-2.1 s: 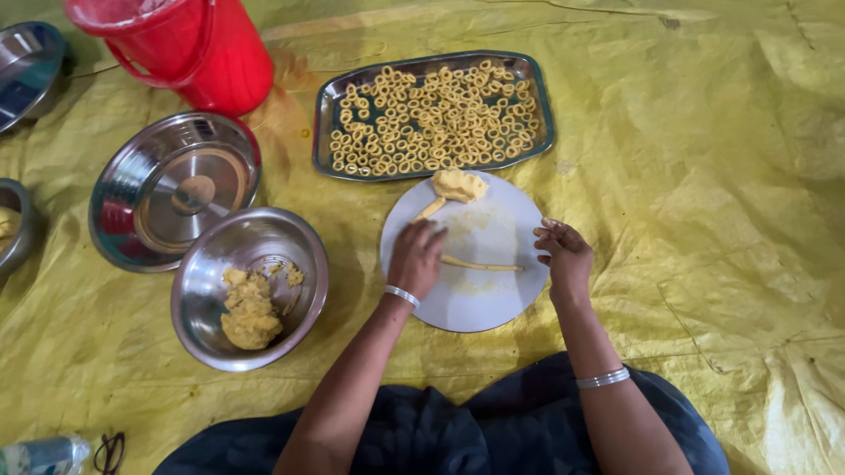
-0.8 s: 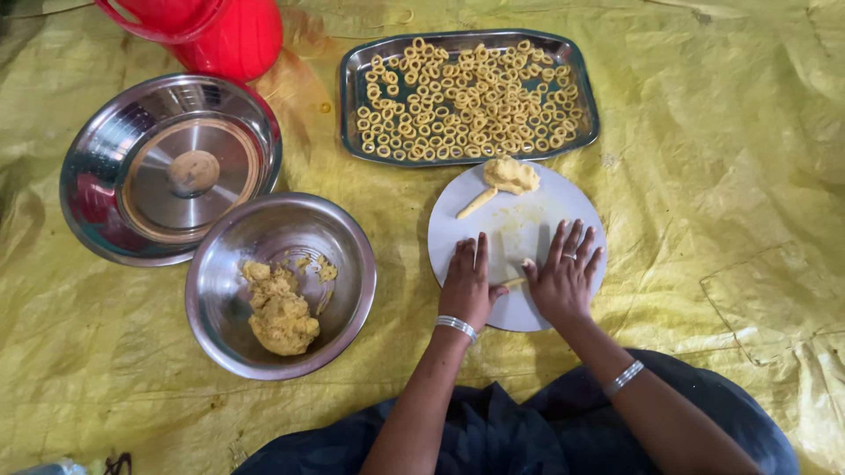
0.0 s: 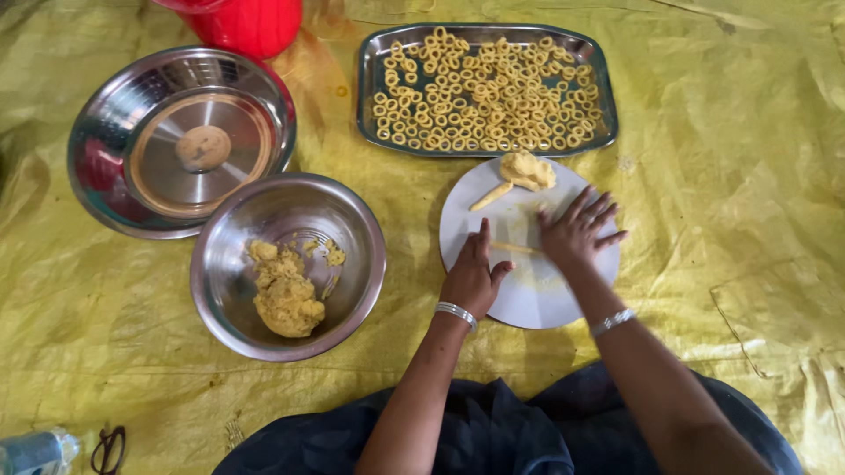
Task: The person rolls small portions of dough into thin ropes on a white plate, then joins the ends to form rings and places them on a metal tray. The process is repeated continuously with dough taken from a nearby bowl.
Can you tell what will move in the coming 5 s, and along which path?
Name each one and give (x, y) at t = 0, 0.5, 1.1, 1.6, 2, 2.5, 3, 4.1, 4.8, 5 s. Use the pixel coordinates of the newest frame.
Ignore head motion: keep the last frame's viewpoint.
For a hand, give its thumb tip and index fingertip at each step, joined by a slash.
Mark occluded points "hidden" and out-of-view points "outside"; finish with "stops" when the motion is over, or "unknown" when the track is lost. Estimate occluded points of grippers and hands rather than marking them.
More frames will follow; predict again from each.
thin dough rope for rings: (531, 251) (526, 275) (519, 249) (518, 258) hidden hidden hidden hidden (579, 238) (578, 239)
left hand: (513, 262)/(480, 216) (504, 255)/(472, 217) (491, 260)/(483, 251) (478, 253)/(479, 249) (464, 251)/(464, 241) (465, 251)/(460, 225) (474, 241)/(458, 213) (480, 246)/(470, 215) stops
right hand: (541, 209)/(594, 189) (517, 273)/(554, 225) (525, 240)/(562, 199) (519, 222)/(567, 186) (517, 244)/(563, 201) (528, 240)/(573, 202) (529, 243)/(572, 202) (549, 210)/(590, 168) (571, 191)/(615, 152) (534, 240)/(567, 192)

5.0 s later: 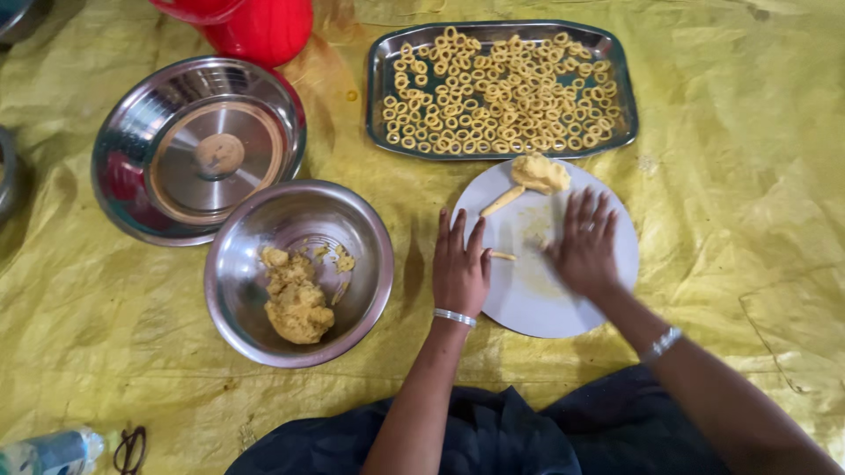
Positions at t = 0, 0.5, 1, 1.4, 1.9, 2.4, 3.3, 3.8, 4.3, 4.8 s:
thin dough rope for rings: (588, 241) (586, 243) (571, 256) (558, 266) (570, 262) (583, 257) (523, 256) (519, 258) (523, 261) (530, 283)
left hand: (488, 252)/(479, 219) (489, 249)/(480, 216) (489, 251)/(480, 218) (487, 248)/(477, 217) (485, 252)/(476, 220) (486, 249)/(476, 218) (508, 252)/(514, 246) (510, 254)/(511, 245) (518, 263)/(516, 244) (526, 276)/(503, 229)
right hand: (543, 241)/(577, 193) (579, 198)/(617, 154) (550, 233)/(586, 184) (559, 208)/(595, 177) (543, 202)/(600, 160) (585, 199)/(606, 179) (554, 255)/(551, 248) (534, 267)/(536, 257) (537, 268)/(535, 258) (539, 276)/(527, 263)

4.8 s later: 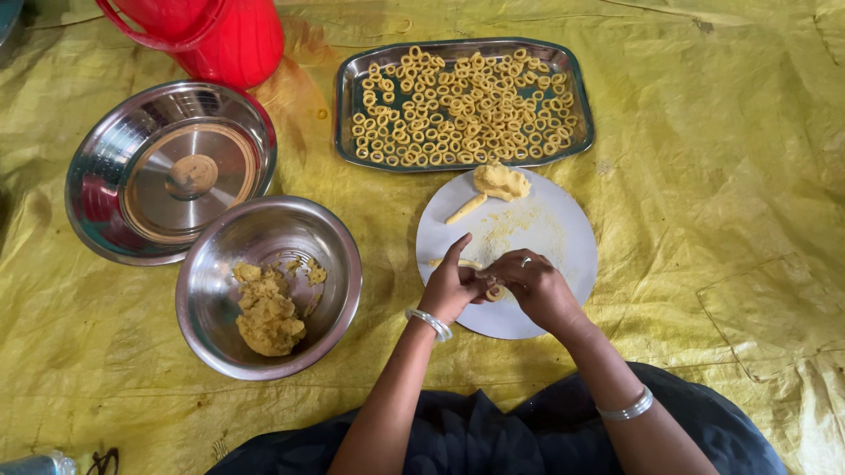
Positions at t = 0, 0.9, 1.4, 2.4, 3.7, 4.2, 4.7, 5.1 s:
thin dough rope for rings: (492, 289) (501, 273) (498, 275) (483, 269) (492, 270) (493, 271) (492, 282) (490, 281)
left hand: (489, 282)/(467, 237) (487, 284)/(488, 268) (490, 279)/(488, 271) (464, 258)/(466, 254) (481, 269)/(482, 264) (485, 277)/(488, 272) (484, 279)/(487, 286) (490, 284)/(489, 289)
right hand: (499, 281)/(486, 268) (515, 263)/(517, 247) (508, 262)/(489, 273) (496, 281)/(496, 266) (504, 272)/(503, 255) (505, 273)/(498, 262) (499, 278)/(496, 256) (509, 268)/(509, 240)

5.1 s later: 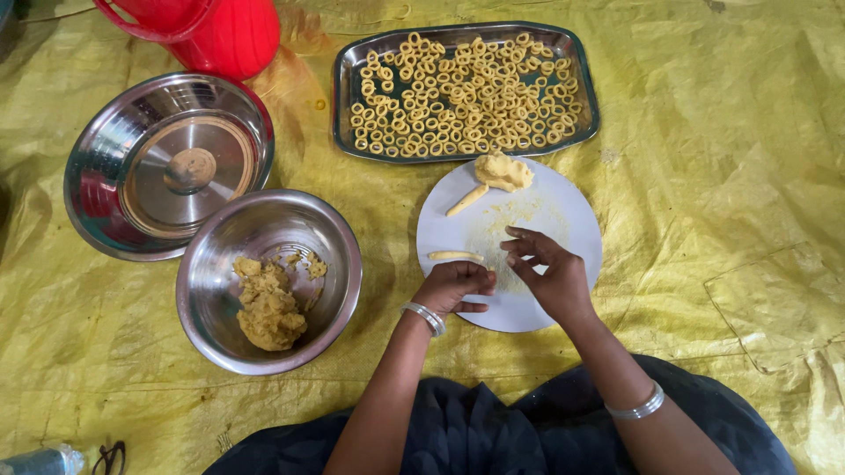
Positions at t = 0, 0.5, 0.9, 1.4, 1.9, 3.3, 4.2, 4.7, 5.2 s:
dough strand rolled long: (454, 255) (454, 255) (454, 255) (454, 255) (448, 263) (513, 272) (518, 291) (521, 302) (535, 279)
left hand: (491, 275)/(489, 280) (498, 277)/(496, 283) (493, 274)/(493, 279) (491, 290)/(484, 287) (446, 262)/(440, 255) (474, 277)/(468, 262) (446, 285)/(459, 247) (443, 288)/(455, 244) (464, 303)/(421, 244)
right hand: (509, 259)/(509, 230) (509, 262)/(505, 247) (511, 261)/(507, 248) (502, 265)/(487, 276) (531, 240)/(532, 231) (521, 279)/(524, 266) (479, 308)/(506, 259) (475, 325)/(490, 276) (484, 313)/(487, 258)

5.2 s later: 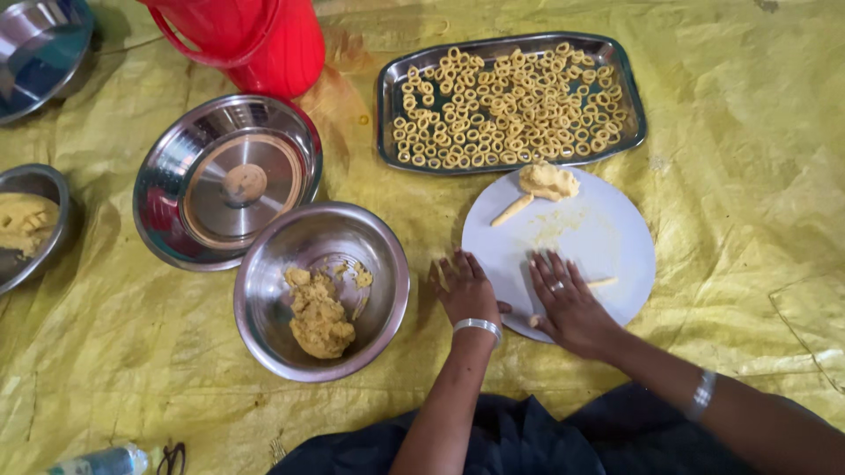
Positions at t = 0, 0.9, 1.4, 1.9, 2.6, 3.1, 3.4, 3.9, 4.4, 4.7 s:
dough strand rolled long: (588, 284) (574, 246) (578, 273) (564, 271) (564, 271) (564, 271) (548, 248) (566, 266) (564, 268) (553, 242)
short thick dough stick: (512, 210) (512, 210) (512, 210) (527, 237) (525, 235) (522, 200) stops
left hand: (506, 309)/(462, 250) (490, 312)/(472, 248) (490, 309)/(469, 248) (489, 309)/(468, 247) stops
right hand: (528, 319)/(531, 263) (489, 246)/(504, 189) (505, 297)/(510, 243) (524, 280)/(532, 226) (530, 228)/(517, 210) (511, 251)/(509, 219) (467, 243)/(472, 190) (490, 280)/(494, 230) (536, 336)/(545, 276) (525, 261)/(544, 207)

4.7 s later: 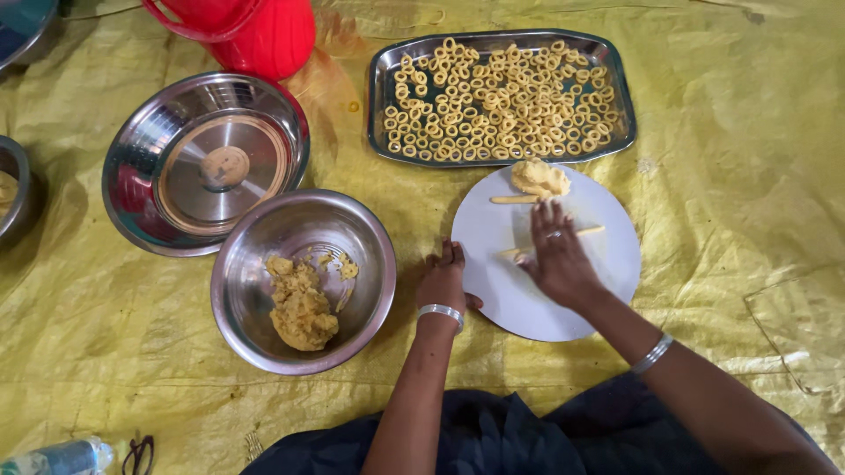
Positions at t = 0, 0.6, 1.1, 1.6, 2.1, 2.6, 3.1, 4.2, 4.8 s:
dough strand rolled long: (552, 241) (549, 234) (551, 240) (563, 257) (564, 253) (561, 245) (561, 228) (560, 265) (568, 278)
left hand: (475, 309)/(455, 241) (477, 308)/(455, 242) (478, 309)/(456, 242) (481, 308)/(458, 240) (480, 308)/(459, 241) (482, 309)/(459, 241) (481, 308)/(459, 240) (542, 317)/(503, 266) (536, 334)/(510, 277)
right hand: (519, 259)/(539, 207) (531, 259)/(555, 212) (553, 265)/(569, 216) (571, 303)/(584, 248) (586, 282)/(593, 234) (574, 214)/(605, 173) (575, 179)/(618, 150) (558, 306)/(579, 255) (570, 320)/(588, 268)

